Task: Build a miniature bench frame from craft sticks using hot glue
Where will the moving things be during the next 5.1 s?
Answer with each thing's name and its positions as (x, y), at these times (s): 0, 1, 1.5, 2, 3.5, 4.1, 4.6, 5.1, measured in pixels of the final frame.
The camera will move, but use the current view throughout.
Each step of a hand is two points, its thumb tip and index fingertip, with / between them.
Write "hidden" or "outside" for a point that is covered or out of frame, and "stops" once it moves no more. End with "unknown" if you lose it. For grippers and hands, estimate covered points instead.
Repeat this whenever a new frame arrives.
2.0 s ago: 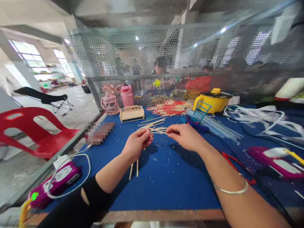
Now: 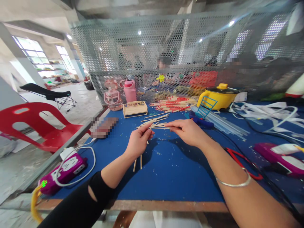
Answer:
U-shaped craft stick frame: (161, 128) (160, 127) (161, 128) (161, 128) (162, 136) (146, 120) (147, 120) (149, 119)
left hand: (153, 129)/(153, 124) (154, 128)/(153, 125) (155, 130)/(153, 128) (151, 125)/(154, 128) (160, 141)/(162, 144) (146, 127)/(150, 126) (149, 128)/(151, 127) (150, 129)/(152, 129)
right hand: (170, 128)/(163, 126) (170, 128)/(162, 126) (171, 130)/(162, 128) (171, 129)/(164, 128) (167, 132)/(160, 129) (153, 138)/(149, 129) (153, 134)/(149, 134) (153, 136)/(150, 137)

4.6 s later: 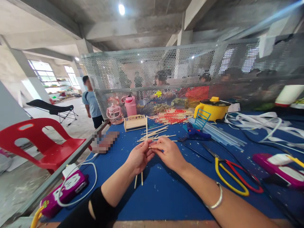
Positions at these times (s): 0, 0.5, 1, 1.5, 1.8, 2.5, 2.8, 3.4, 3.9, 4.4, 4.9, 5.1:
U-shaped craft stick frame: (147, 134) (148, 133) (146, 133) (159, 137) (158, 138) (148, 134) (153, 134) (163, 138) (168, 145) (169, 151) stops
left hand: (148, 141)/(151, 141) (150, 143)/(152, 142) (147, 140)/(150, 139) (159, 146)/(164, 147) (158, 148)/(162, 148) (151, 144)/(154, 142) (154, 145)/(156, 146) (151, 147)/(154, 146) (158, 150)/(160, 151) (159, 152)/(159, 148) (155, 158)/(156, 150) (155, 154)/(155, 150)
right hand: (153, 148)/(149, 148) (153, 149)/(149, 151) (153, 149)/(152, 142) (158, 141)/(160, 148) (158, 140)/(159, 147) (159, 150)/(155, 142) (163, 139)/(163, 138) (177, 132)/(173, 127) (182, 134)/(177, 136) (183, 148)/(179, 146) stops

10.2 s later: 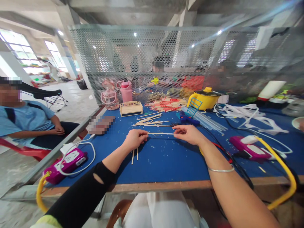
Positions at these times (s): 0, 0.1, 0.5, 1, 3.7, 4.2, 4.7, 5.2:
U-shaped craft stick frame: (161, 134) (160, 134) (159, 136) (158, 133) (161, 144) (154, 146) (151, 147) (151, 147)
blue hot glue gun: (189, 120) (189, 120) (189, 120) (189, 120) (169, 132) (164, 134) stops
left hand: (148, 136)/(149, 135) (148, 135)/(149, 134) (148, 135)/(149, 134) (149, 133)/(149, 132) (147, 142)/(150, 139) (147, 144)/(152, 142) (148, 143)/(151, 145) (148, 144)/(152, 145)
right hand: (174, 136)/(171, 129) (173, 136)/(171, 130) (168, 141)/(165, 133) (166, 137)/(164, 138) (176, 136)/(176, 139) (173, 139)/(171, 142) (170, 140)/(170, 144) (171, 141)/(174, 145)

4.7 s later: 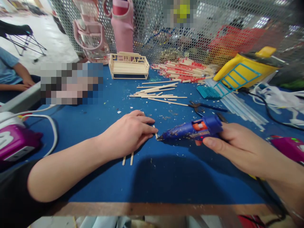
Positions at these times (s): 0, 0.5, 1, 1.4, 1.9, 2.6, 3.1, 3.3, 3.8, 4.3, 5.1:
U-shaped craft stick frame: (158, 139) (158, 140) (160, 139) (183, 137) (185, 136) (170, 134) (177, 129) (178, 129) (177, 130) (174, 129) (171, 131)
blue hot glue gun: (195, 130) (198, 130) (202, 131) (251, 105) (228, 91) (227, 102) stops
single wooden craft stick: (132, 159) (132, 159) (132, 159) (132, 159) (132, 159) (132, 159) (132, 159) (132, 159) (132, 159) (152, 148) (146, 143)
left hand: (153, 134)/(158, 134) (154, 134)/(159, 135) (154, 133)/(160, 131) (152, 131)/(159, 128) (153, 129)/(160, 127) (155, 131)/(160, 128) (164, 134)/(165, 135) (164, 134)/(166, 134) (167, 136)/(170, 136) (163, 135)/(163, 135) (155, 146)/(150, 138)
right hand: (202, 139)/(195, 143) (203, 140)/(203, 146) (209, 143)/(204, 146) (254, 117)/(257, 95) (230, 101)/(227, 89) (178, 134)/(174, 134) (190, 131)/(180, 129) (194, 132)/(183, 129) (192, 134)/(183, 131) (189, 134)/(177, 129) (184, 133)/(174, 130)

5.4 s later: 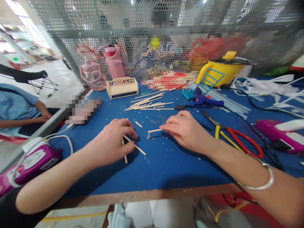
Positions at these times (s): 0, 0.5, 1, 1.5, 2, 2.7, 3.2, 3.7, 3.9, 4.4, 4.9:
U-shaped craft stick frame: (158, 130) (157, 130) (157, 130) (157, 132) (156, 132) (156, 132) (156, 132) (155, 132) (155, 131) (171, 130) (167, 130)
single wooden craft stick: (134, 145) hidden hidden hidden hidden hidden (114, 134) hidden hidden hidden hidden
left hand: (135, 143)/(138, 142) (142, 130)/(142, 120) (148, 128)/(150, 118) (150, 131)/(150, 119) (147, 126)/(148, 117) (149, 136)/(148, 115) (149, 136)/(150, 116) (151, 136)/(150, 127) (150, 137)/(148, 134) (149, 135)/(149, 132) (147, 129)/(148, 119)
right hand: (166, 130)/(160, 130) (166, 130)/(159, 129) (166, 130)/(160, 129) (166, 130)/(159, 131) (166, 130)/(159, 131) (167, 131)/(159, 131) (167, 131)/(159, 130) (167, 130)/(159, 130) (165, 131)/(158, 132) (195, 124)/(186, 119) (186, 127)/(183, 130)

